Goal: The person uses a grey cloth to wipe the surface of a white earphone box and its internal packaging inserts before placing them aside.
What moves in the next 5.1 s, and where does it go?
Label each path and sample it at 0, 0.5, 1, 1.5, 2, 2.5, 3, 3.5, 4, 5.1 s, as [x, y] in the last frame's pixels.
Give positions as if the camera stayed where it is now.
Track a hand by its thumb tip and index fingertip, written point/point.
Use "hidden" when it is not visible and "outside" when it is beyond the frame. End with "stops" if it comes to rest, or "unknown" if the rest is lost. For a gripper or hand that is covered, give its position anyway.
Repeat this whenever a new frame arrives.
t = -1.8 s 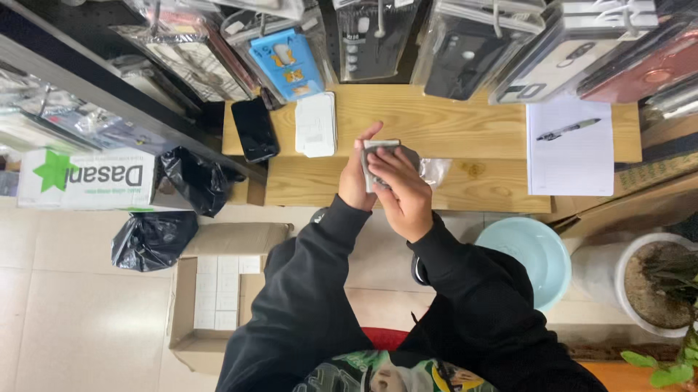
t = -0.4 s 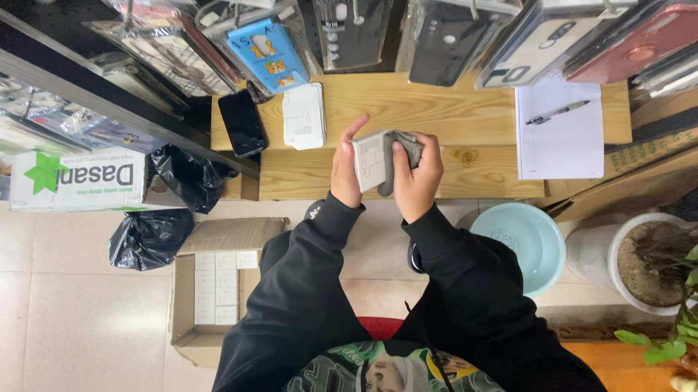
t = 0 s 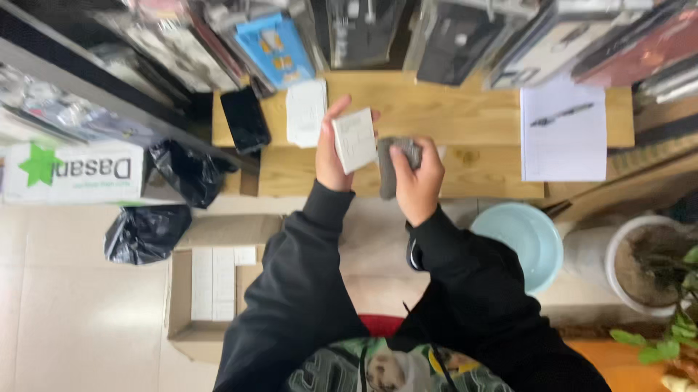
grey cloth: [394, 161] [371, 146] [379, 184] [401, 154] [403, 158] [406, 124] [399, 147] [381, 161] [442, 134] [455, 120]
closed white earphone box: [356, 139] [369, 128] [349, 133] [376, 135] [361, 135] [393, 145] [384, 136] [349, 122] [344, 140] [375, 146]
left hand: [324, 121]/[347, 98] [348, 125]/[366, 107] [321, 114]/[339, 94] [397, 164]/[369, 112] [386, 154]/[352, 115] [410, 170]/[385, 120] [397, 163]/[373, 117] [367, 129]/[332, 105] [355, 132]/[330, 118] [366, 141]/[366, 125]
right hand: [396, 147]/[409, 143] [360, 154]/[365, 144] [387, 162]/[392, 158] [406, 136]/[409, 128] [421, 134]/[422, 132] [405, 128]/[401, 116] [409, 130]/[402, 126] [400, 146]/[392, 141] [451, 116]/[458, 107] [374, 170]/[389, 114]

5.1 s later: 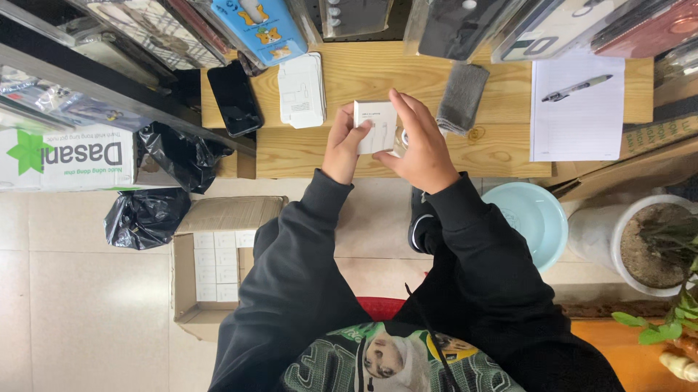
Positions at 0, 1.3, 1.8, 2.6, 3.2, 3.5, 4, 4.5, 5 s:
closed white earphone box: [375, 127] [393, 129] [376, 125] [311, 180] [215, 148] [242, 150] [230, 151] [228, 227] hidden
left hand: [366, 121]/[366, 104] [372, 115]/[382, 106] [357, 126]/[361, 119] [295, 179]/[317, 162] [208, 159]/[200, 166] [236, 152]/[232, 158] [229, 157]/[216, 158] [228, 223]/[208, 227] [267, 111]/[247, 83]
right hand: [374, 153]/[391, 93] [377, 158]/[392, 91] [377, 160]/[400, 92] [421, 204]/[420, 196] [529, 234]/[543, 225] [533, 255]/[553, 246] [538, 281]/[556, 269] [519, 259]/[533, 245] [491, 248]/[499, 234]

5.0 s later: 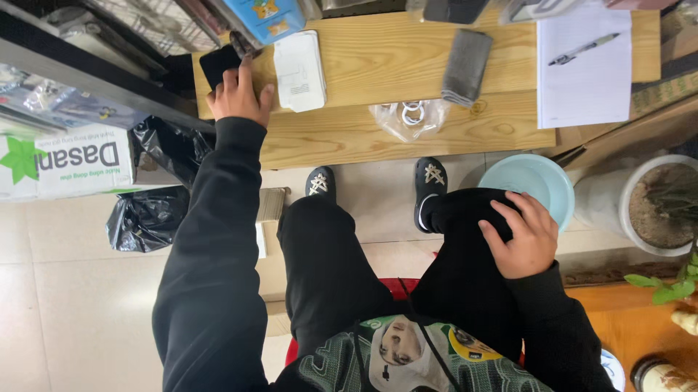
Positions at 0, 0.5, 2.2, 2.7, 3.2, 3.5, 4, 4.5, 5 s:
white folding carton with open flaps: [299, 71] [312, 53] [363, 110] [359, 103] [354, 101] [358, 99] [359, 80] [371, 84] [371, 104]
left hand: [269, 89]/[249, 61] [331, 66]/[289, 48] [409, 126]/[374, 80] [405, 121]/[368, 75] [400, 120]/[361, 70] [398, 126]/[364, 78] [389, 112]/[379, 74] [399, 129]/[354, 69] [369, 123]/[393, 96]

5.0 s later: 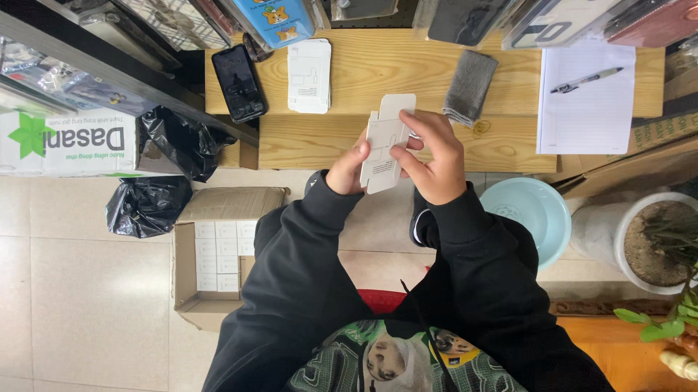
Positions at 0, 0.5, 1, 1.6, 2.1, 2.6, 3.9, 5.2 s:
white folding carton with open flaps: [387, 143] [382, 136] [398, 151] [398, 142] [390, 137] [386, 132] [389, 136] [385, 119]
left hand: [373, 144]/[397, 115] [369, 146]/[394, 113] [396, 176]/[413, 127] [402, 176]/[400, 126] [400, 170]/[387, 118] [398, 165]/[382, 116] [379, 166]/[385, 133] [369, 121]/[370, 116]
right hand: [391, 145]/[403, 110] [388, 148]/[397, 112] [400, 153]/[410, 145] [400, 156]/[410, 149] [396, 156]/[404, 154] [391, 155]/[389, 141] [400, 143]/[397, 127] [403, 131]/[403, 142]

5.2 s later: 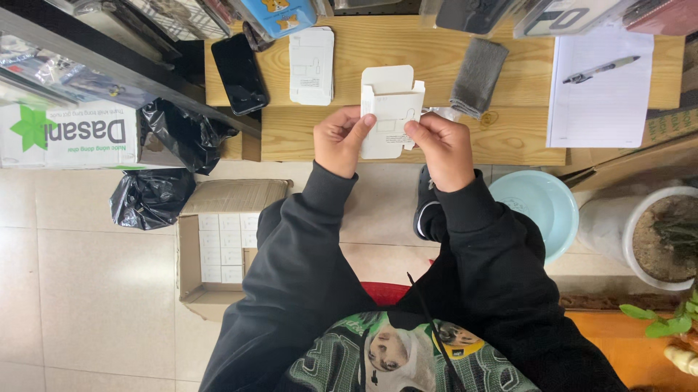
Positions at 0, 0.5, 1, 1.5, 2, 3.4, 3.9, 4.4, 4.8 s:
white folding carton with open flaps: [390, 112] [398, 120] [386, 112] [392, 106] [401, 126] [401, 119] [399, 104] [388, 119] [394, 133]
left hand: [374, 114]/[374, 109] [385, 122]/[385, 114] [373, 112]/[370, 100] [389, 123]/[380, 105] [380, 129]/[377, 121] [382, 128]/[375, 119] [393, 133]/[384, 116] [374, 117]/[375, 117] [381, 125]/[380, 131]
right hand: [408, 124]/[408, 136] [419, 115]/[417, 119] [399, 126]/[399, 127] [405, 121]/[404, 121] [413, 129]/[414, 121] [411, 123]/[417, 122] [409, 124]/[413, 122] [395, 137]/[402, 132] [415, 123]/[417, 132]

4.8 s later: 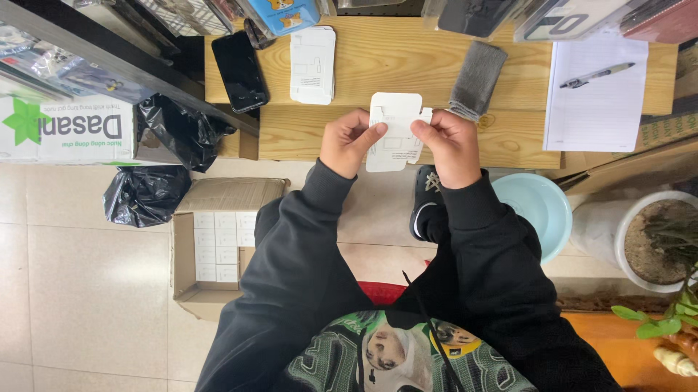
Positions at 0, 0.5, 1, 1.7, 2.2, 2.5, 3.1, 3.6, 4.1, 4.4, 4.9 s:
white folding carton with open flaps: [395, 132] [394, 123] [396, 106] [402, 119] [395, 120] [398, 127] [400, 109] [396, 110] [403, 113] [401, 121] [397, 134]
left hand: [382, 124]/[381, 130] [382, 117]/[382, 119] [386, 119]/[381, 111] [388, 124]/[387, 99] [387, 126]/[384, 119] [386, 128]/[382, 127] [393, 133]/[386, 118] [388, 124]/[379, 104] [392, 129]/[387, 101] [387, 129]/[380, 94] [383, 142]/[385, 122]
right hand: [415, 123]/[418, 131] [413, 122]/[415, 129] [407, 123]/[410, 130] [407, 125]/[416, 109] [419, 125]/[414, 114] [415, 126]/[411, 122] [410, 123]/[413, 134] [402, 128]/[409, 117] [413, 123]/[421, 108] [415, 123]/[428, 94] [409, 138]/[412, 120]

